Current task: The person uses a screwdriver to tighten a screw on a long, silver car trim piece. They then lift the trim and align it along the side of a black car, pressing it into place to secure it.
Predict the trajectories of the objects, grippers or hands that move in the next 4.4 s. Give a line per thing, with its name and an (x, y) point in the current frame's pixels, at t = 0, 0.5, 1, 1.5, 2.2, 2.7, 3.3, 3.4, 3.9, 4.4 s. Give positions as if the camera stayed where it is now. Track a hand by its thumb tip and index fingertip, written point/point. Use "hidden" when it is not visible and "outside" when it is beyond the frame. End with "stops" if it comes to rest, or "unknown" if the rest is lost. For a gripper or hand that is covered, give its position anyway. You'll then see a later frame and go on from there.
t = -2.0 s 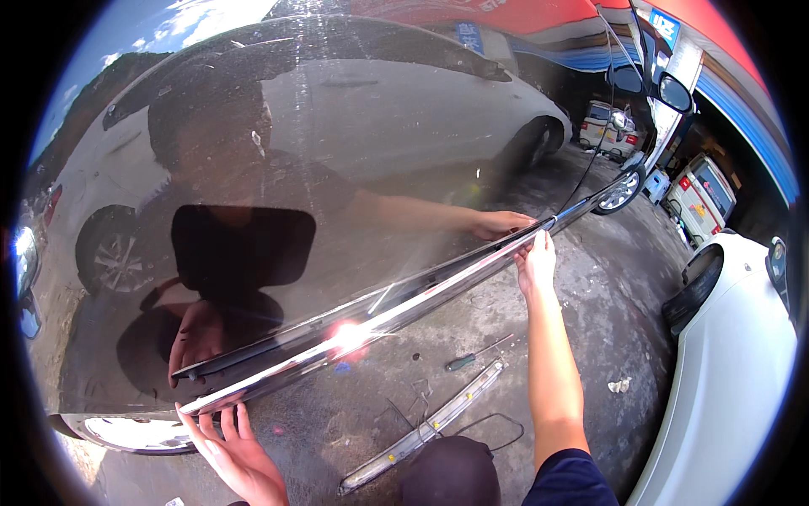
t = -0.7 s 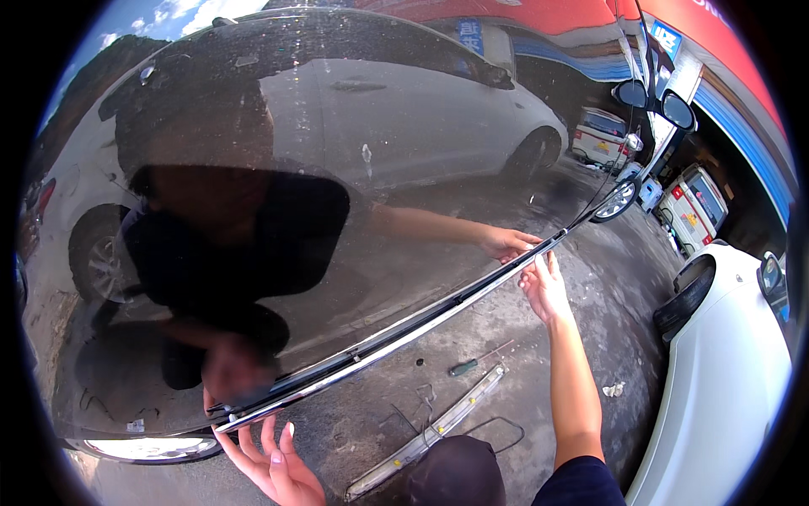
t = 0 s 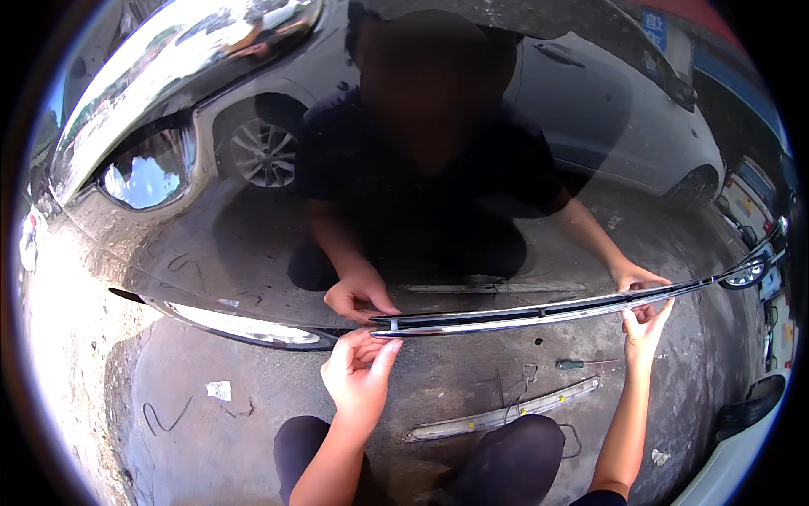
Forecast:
long chrome door trim strip: (537, 319) (537, 323) (533, 320) (532, 318) (553, 300) (603, 255) stops
left hand: (391, 345)/(372, 333) (400, 345)/(382, 339) (399, 337)/(408, 347) (475, 477)/(443, 464) (468, 406)/(449, 401) (538, 390)/(533, 382) (517, 360)/(511, 353) (515, 360)/(505, 353) (505, 361)/(495, 355) (508, 361)/(491, 360)
right hand: (625, 306)/(672, 292) (628, 307)/(672, 294) (619, 305)/(668, 293) (624, 302)/(669, 293) (628, 297)/(670, 288) (652, 284)/(672, 274) (649, 283)/(664, 276) (649, 284)/(662, 277) (610, 327)/(608, 346) (427, 416)/(460, 417)

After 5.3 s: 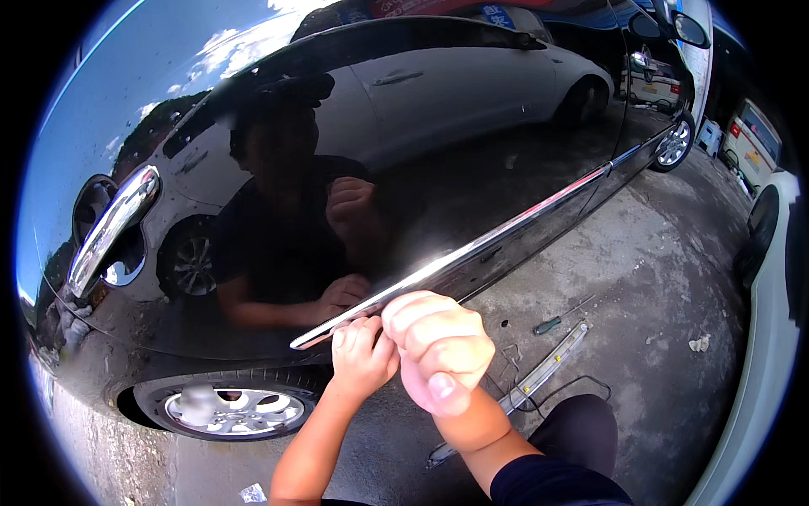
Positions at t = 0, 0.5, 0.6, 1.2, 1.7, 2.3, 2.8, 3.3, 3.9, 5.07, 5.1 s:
left hand: (391, 333)/(386, 327) (350, 334)/(345, 333) (336, 342)/(327, 342) (325, 330)/(316, 330) (325, 325)/(316, 331) (326, 338)/(319, 346) (334, 383)/(328, 379) (386, 470)/(378, 463) outside/(451, 502) outside outside
right hand: (418, 381)/(431, 369) (584, 272)/(555, 283) (615, 274)/(589, 280) (599, 200)/(584, 193) (601, 191)/(595, 179) (638, 248)/(618, 245) (567, 342)/(519, 340) (365, 484)/(378, 455) (374, 456)/(380, 440) (343, 418)/(343, 405) (343, 426)/(344, 413)

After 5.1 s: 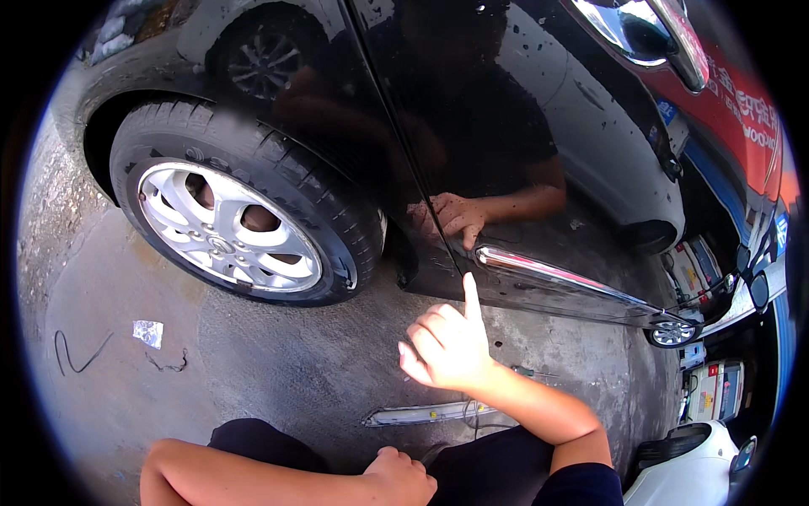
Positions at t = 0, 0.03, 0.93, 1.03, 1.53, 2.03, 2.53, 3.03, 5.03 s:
left hand: (408, 499)/(412, 483) (406, 499)/(411, 481) (406, 495)/(405, 471) (405, 496)/(403, 472) (407, 504)/(405, 478) (405, 504)/(400, 478) outside/(412, 484) outside/(401, 498) (405, 505)/(408, 483)
right hand: (405, 346)/(419, 334) (401, 355)/(416, 342) (386, 314)/(403, 311) (390, 317)/(405, 314) (403, 316)/(417, 318) (407, 315)/(422, 319) (397, 355)/(407, 354) (423, 306)/(432, 304) (402, 307)/(423, 316)

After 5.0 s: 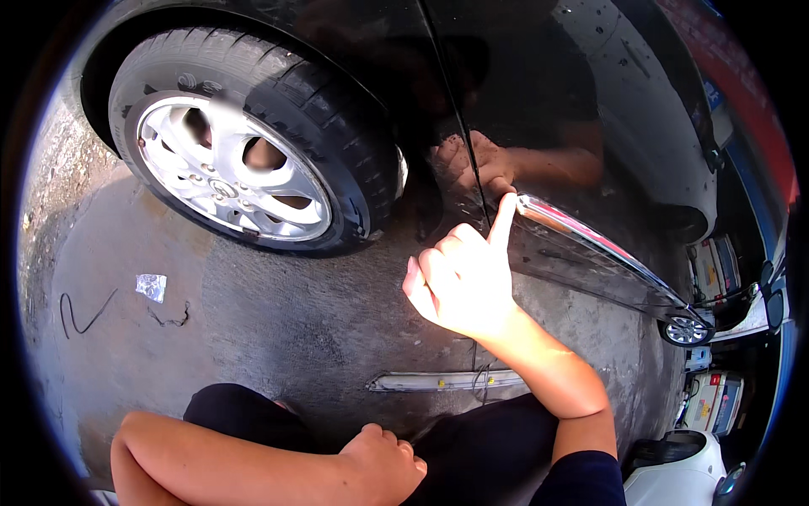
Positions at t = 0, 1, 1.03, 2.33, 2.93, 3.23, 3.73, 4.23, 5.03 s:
left hand: (400, 487)/(405, 462) (398, 484)/(411, 468) (398, 485)/(411, 468) (393, 479)/(391, 456) (427, 455)/(429, 436) (426, 453)/(429, 434) (413, 448)/(418, 431) (383, 444)/(395, 429) (380, 441)/(385, 426)
right hand: (415, 262)/(439, 275) (411, 272)/(426, 270) (412, 271)/(426, 268) (394, 279)/(409, 285) (398, 287)/(406, 295) (384, 298)/(393, 306) (376, 312)/(384, 314) (355, 345)/(366, 345) (366, 346)/(385, 342)

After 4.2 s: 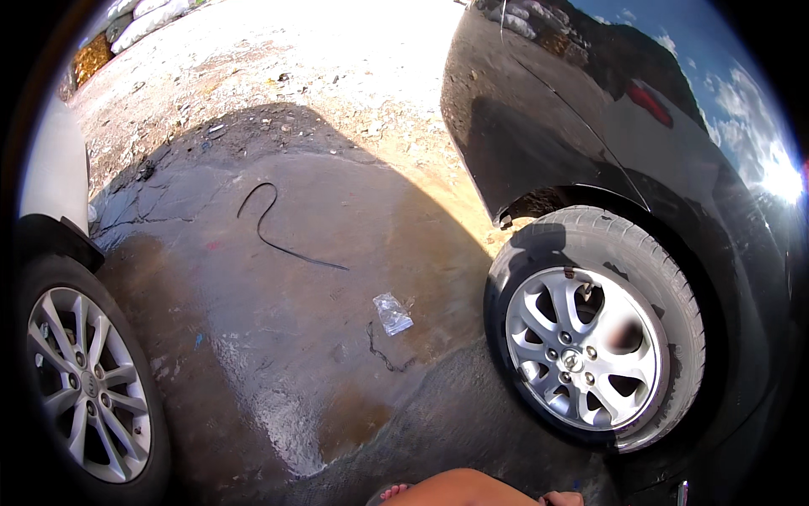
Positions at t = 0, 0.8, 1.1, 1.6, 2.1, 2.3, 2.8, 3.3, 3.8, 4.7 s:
right hand: (541, 502)/(545, 505) (543, 505)/outside outside outside outside outside outside outside outside unknown

